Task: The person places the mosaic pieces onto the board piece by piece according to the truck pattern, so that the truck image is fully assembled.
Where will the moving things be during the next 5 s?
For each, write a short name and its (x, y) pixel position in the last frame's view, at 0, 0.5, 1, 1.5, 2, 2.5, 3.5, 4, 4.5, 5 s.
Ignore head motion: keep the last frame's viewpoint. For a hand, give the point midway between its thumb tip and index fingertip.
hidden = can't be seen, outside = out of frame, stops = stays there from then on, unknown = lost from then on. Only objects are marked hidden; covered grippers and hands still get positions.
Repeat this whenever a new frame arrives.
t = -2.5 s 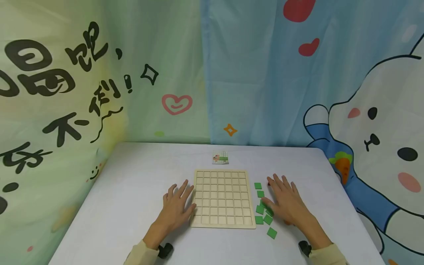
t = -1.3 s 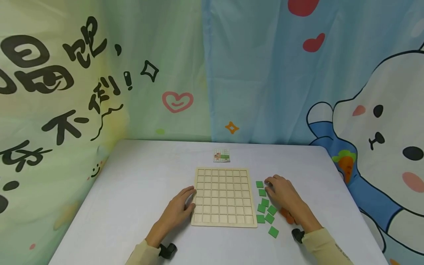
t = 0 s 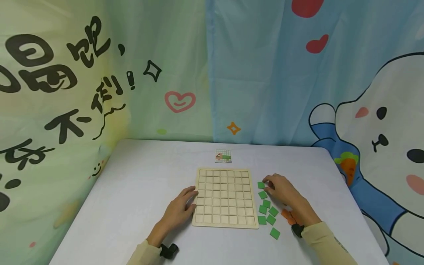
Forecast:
green square tile: (261, 185) (262, 185) (263, 184) (261, 186) (253, 191) (249, 194) stops
right hand: (267, 185) (267, 184) (268, 184) (266, 186) (258, 190) (255, 193) (253, 194) (254, 194) (262, 191) (268, 192)

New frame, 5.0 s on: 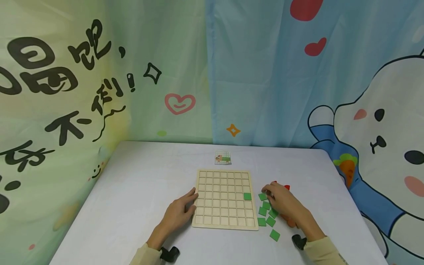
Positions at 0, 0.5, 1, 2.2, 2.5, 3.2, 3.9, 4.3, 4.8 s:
green square tile: (262, 197) (262, 197) (262, 196) (256, 199) (254, 201) (249, 204) stops
right hand: (267, 193) (267, 196) (266, 195) (261, 199) (258, 200) (254, 203) stops

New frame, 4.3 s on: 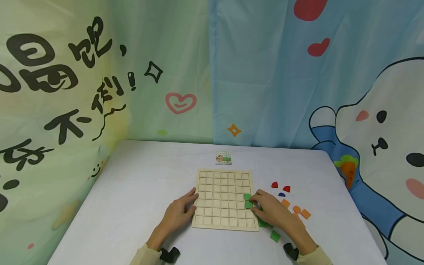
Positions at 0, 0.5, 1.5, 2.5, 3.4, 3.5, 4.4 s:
right hand: (254, 204) (256, 203) (270, 207) (277, 214) stops

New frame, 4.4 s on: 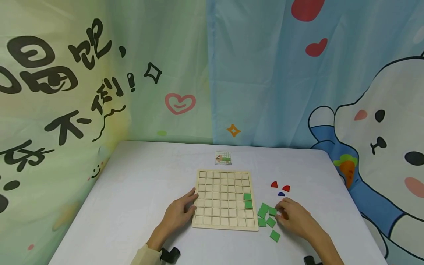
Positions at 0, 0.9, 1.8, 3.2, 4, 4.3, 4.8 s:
green square tile: (272, 211) (263, 209) (248, 207) (241, 204) stops
right hand: (278, 212) (268, 209) (254, 207) (247, 203) (247, 202) (254, 202) (264, 202)

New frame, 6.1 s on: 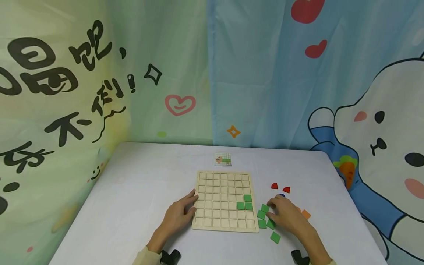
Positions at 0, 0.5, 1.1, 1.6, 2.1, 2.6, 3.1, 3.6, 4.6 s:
green square tile: (265, 208) (265, 208) (264, 207) (258, 204) (249, 201) (243, 198) stops
right hand: (270, 209) (270, 209) (269, 207) (263, 204) (254, 201) (248, 198) stops

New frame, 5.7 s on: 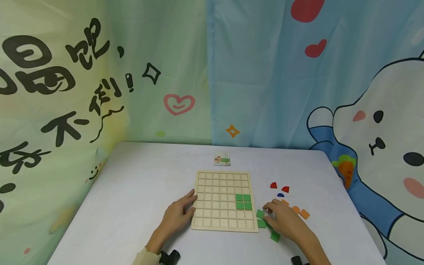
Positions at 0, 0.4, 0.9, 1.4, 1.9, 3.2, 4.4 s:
green square tile: hidden (270, 222) (270, 222) (271, 222) (271, 221) (261, 213) (240, 204)
right hand: (266, 213) (272, 221) (274, 222) (275, 222) (275, 221) (265, 213) (246, 205)

